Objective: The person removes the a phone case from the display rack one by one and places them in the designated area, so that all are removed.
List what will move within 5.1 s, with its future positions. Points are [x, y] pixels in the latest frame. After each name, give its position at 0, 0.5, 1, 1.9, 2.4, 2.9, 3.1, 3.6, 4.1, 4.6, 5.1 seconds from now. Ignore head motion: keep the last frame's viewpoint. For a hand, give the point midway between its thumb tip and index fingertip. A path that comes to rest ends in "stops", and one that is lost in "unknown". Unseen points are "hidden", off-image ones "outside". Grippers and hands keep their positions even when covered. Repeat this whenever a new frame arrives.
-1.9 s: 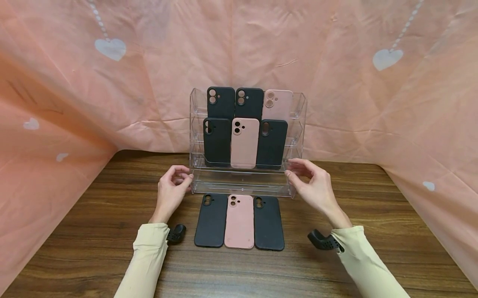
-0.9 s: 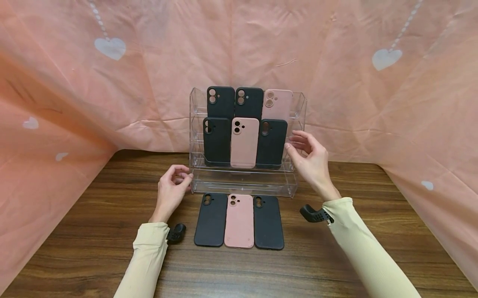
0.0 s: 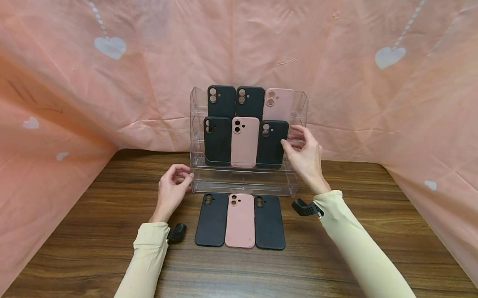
black phone case: [273, 143] [271, 144] [279, 143] [282, 163] [285, 180] [289, 196] [292, 202] [298, 212] [301, 220] [300, 224] [298, 224]
right hand: [291, 133] [289, 132] [294, 126] [299, 143] [301, 160] [302, 175] [304, 180] [309, 190] [312, 197] [311, 202] [308, 206]

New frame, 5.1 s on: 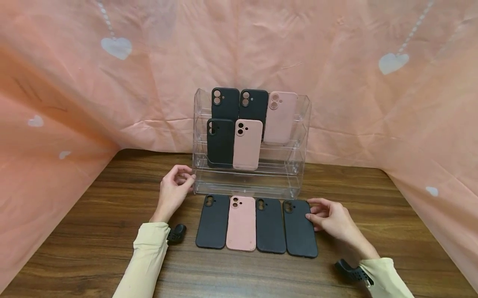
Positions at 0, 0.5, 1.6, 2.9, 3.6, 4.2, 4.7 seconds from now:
pink phone case: [247, 145] [247, 145] [247, 145] [247, 145] [247, 145] [250, 143] [258, 137]
right hand: [310, 209] [314, 203] [297, 158] [268, 145] [264, 145] [266, 145] [275, 139]

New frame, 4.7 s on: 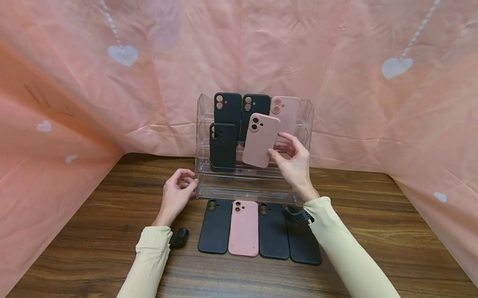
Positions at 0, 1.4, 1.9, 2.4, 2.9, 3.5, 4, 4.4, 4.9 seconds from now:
pink phone case: [261, 141] [289, 164] [300, 174] [311, 182] [322, 195] [333, 216] [338, 227] [336, 233] [331, 235]
right hand: [278, 143] [309, 163] [321, 172] [331, 180] [343, 192] [353, 209] [355, 218] [351, 220] [342, 228]

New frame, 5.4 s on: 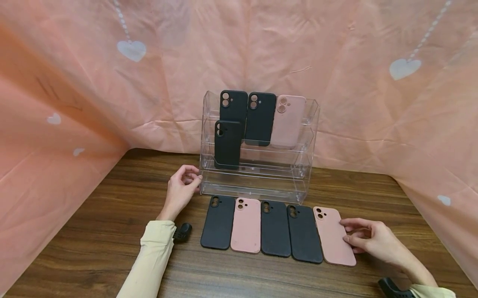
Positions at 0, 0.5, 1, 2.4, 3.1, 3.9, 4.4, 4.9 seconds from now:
pink phone case: [334, 236] [342, 232] stops
left hand: [205, 174] [205, 175] [205, 177] [205, 177] [205, 177] [206, 178] [206, 156] [205, 151]
right hand: [346, 232] [347, 222] [338, 206] [270, 164] [255, 153] [244, 147] [239, 147] [245, 146]

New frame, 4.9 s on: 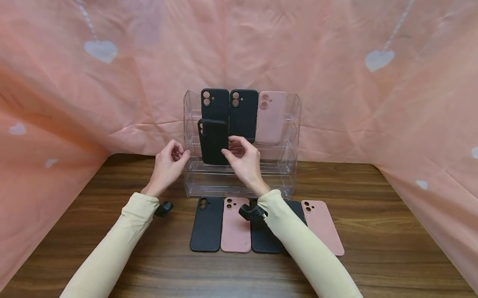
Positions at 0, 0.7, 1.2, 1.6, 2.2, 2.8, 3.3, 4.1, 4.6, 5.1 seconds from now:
black phone case: [214, 142] [245, 144] [278, 149] [297, 154] [317, 161] [332, 175] [337, 189] [349, 212] [356, 220] [356, 225]
right hand: [230, 145] [263, 147] [294, 152] [313, 158] [334, 166] [349, 178] [354, 187] [365, 202] [370, 208] [369, 213]

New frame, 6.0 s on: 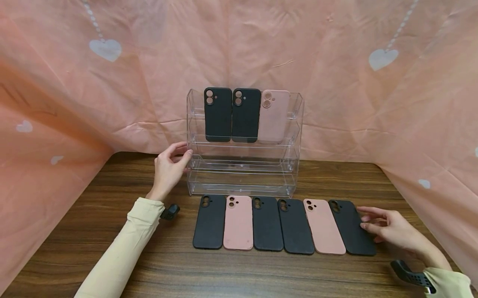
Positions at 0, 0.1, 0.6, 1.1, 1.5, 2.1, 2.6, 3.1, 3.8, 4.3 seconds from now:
black phone case: [352, 227] [348, 206] stops
left hand: [195, 147] [195, 147] [195, 147] [196, 146] [195, 147] [194, 147] [195, 147] [189, 137] [196, 116] [210, 107]
right hand: [363, 217] [364, 215] [360, 199] [330, 177] [309, 162] [301, 156] [301, 151] [301, 153] stops

